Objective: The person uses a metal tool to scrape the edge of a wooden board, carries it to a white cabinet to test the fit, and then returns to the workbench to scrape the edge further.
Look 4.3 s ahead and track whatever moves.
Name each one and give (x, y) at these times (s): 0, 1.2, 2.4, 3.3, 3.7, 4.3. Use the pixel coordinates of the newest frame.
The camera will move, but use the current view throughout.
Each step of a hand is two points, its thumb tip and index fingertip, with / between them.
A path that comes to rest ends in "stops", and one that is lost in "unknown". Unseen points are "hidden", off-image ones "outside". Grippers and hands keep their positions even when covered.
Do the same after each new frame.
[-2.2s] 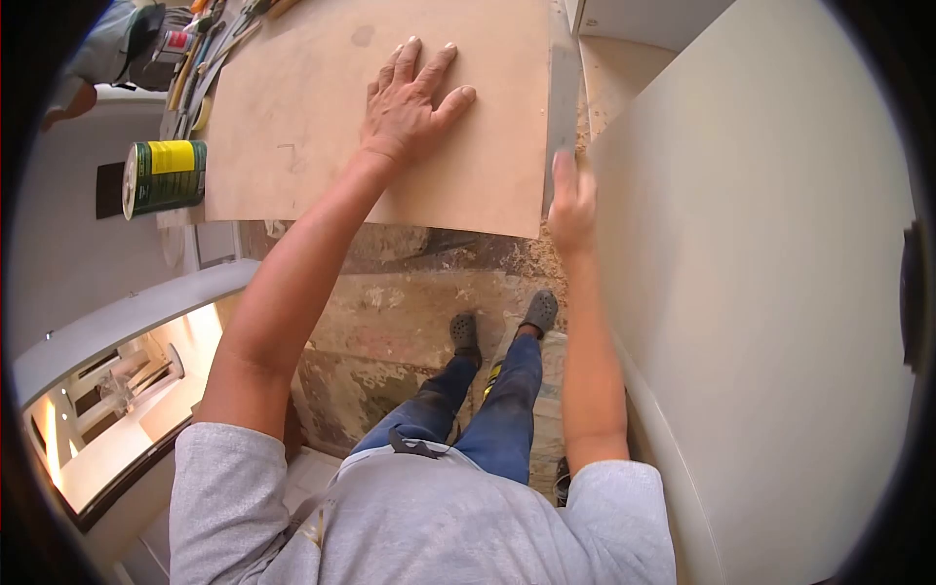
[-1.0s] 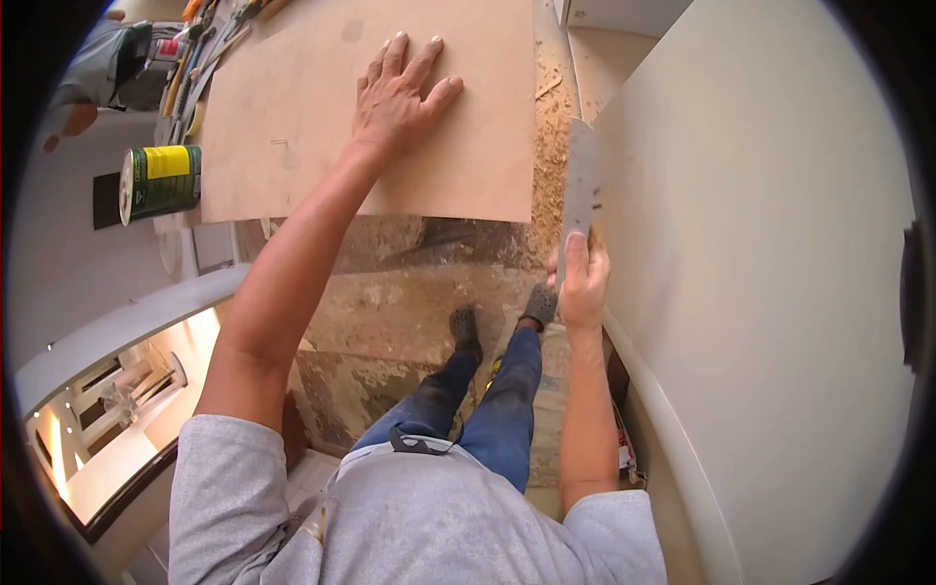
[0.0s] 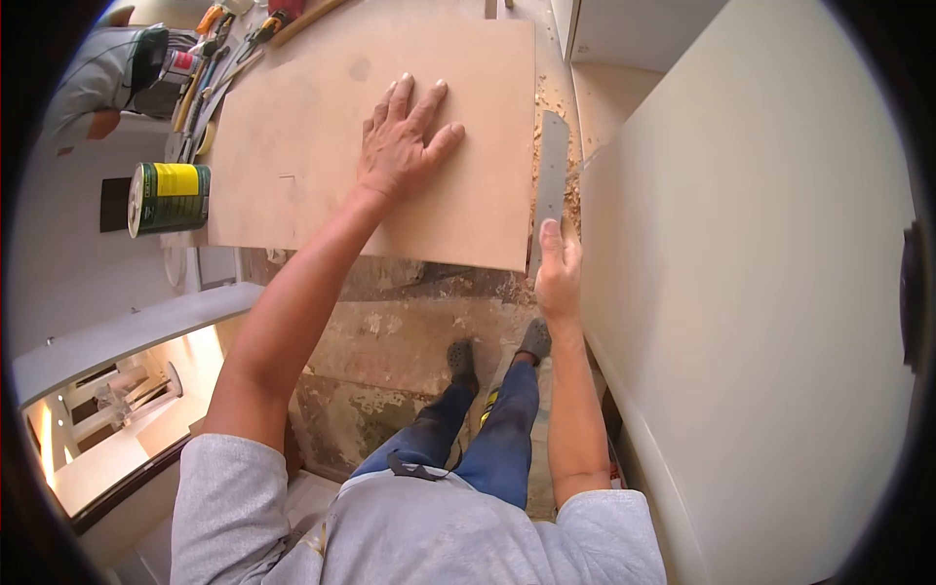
metal hand plane: (551, 193) (547, 172) (560, 298) (543, 260) (547, 120) (573, 243)
right hand: (552, 217)/(534, 234) (549, 199)/(536, 208) (549, 315)/(537, 314) (536, 285)/(523, 295) (546, 141)/(537, 152) (569, 267)/(553, 273)

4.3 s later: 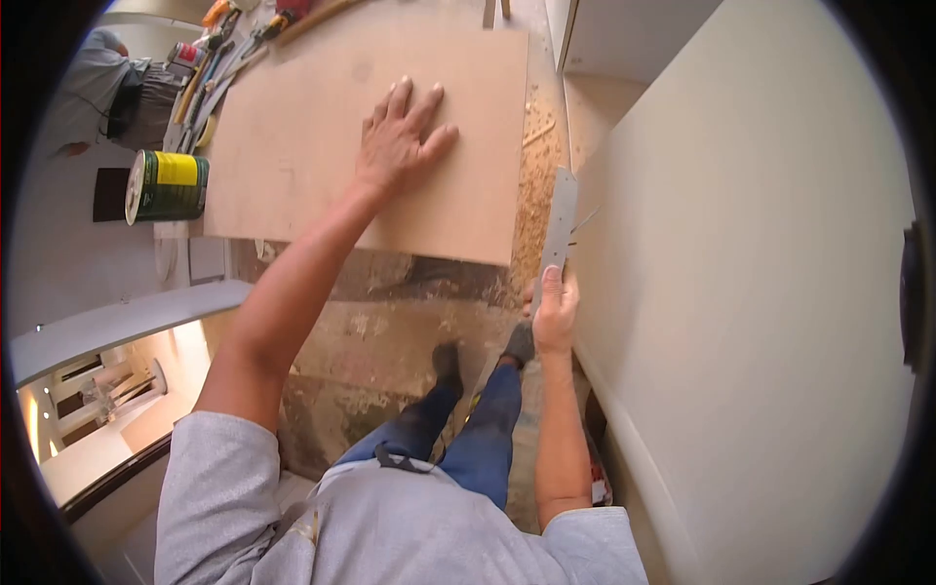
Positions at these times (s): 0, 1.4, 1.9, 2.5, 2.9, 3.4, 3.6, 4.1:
metal hand plane: (559, 241) (538, 24) (539, 44) (539, 105) (537, 97) (540, 38) (539, 39) (536, 122)
right hand: (554, 263)/(539, 269) (540, 26)/(523, 43) (535, 54)/(524, 75) (531, 124)/(525, 133) (533, 107)/(529, 115) (537, 44)/(531, 60) (536, 47)/(525, 63) (534, 139)/(527, 146)

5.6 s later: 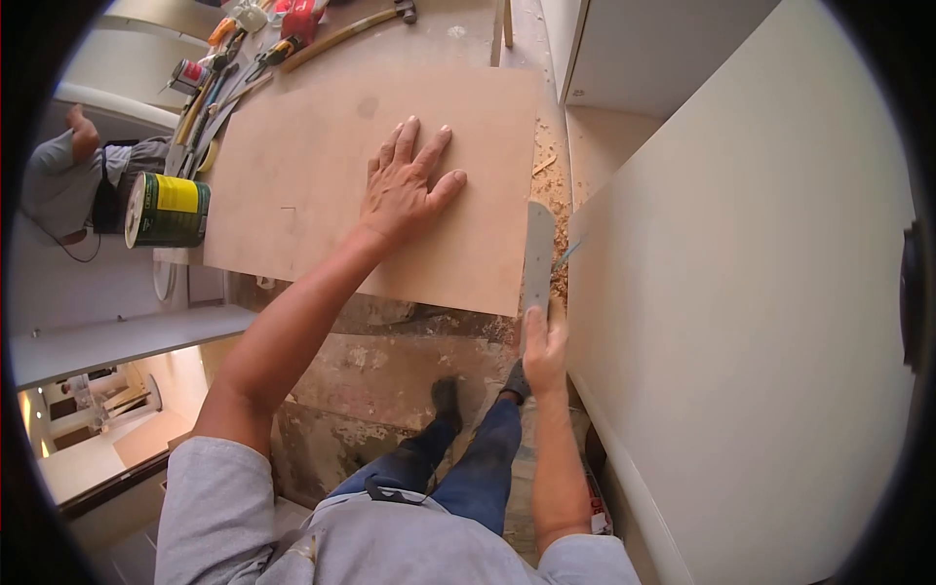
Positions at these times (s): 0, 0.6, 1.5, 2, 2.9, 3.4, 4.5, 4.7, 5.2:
metal hand plane: (537, 278) (548, 85) (549, 78) (541, 292) (550, 269) (533, 288) (543, 212) (548, 144) (560, 283)
right hand: (534, 302)/(526, 295) (544, 101)/(533, 113) (545, 88)/(532, 103) (531, 326)/(520, 328) (547, 292)/(533, 287) (525, 310)/(520, 309) (542, 227)/(535, 233) (541, 153)/(531, 171) (552, 302)/(536, 306)

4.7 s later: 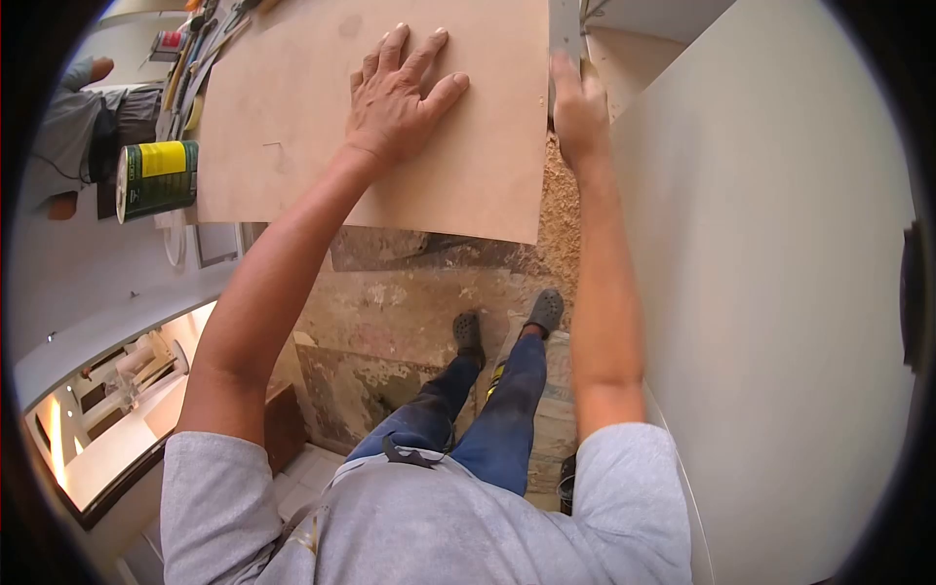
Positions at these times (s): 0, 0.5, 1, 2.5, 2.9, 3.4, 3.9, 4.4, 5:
metal hand plane: (566, 41) (589, 204) outside (567, 59) (564, 293) (604, 332) (604, 309) (585, 340) (568, 362)
right hand: (558, 49)/(548, 73) (579, 227)/(560, 231) outside/(547, 7) (563, 75)/(558, 87) (559, 314)/(548, 297) (596, 354)/(580, 360) (604, 332)/(583, 332) (582, 358)/(565, 361) (562, 375)/(547, 378)

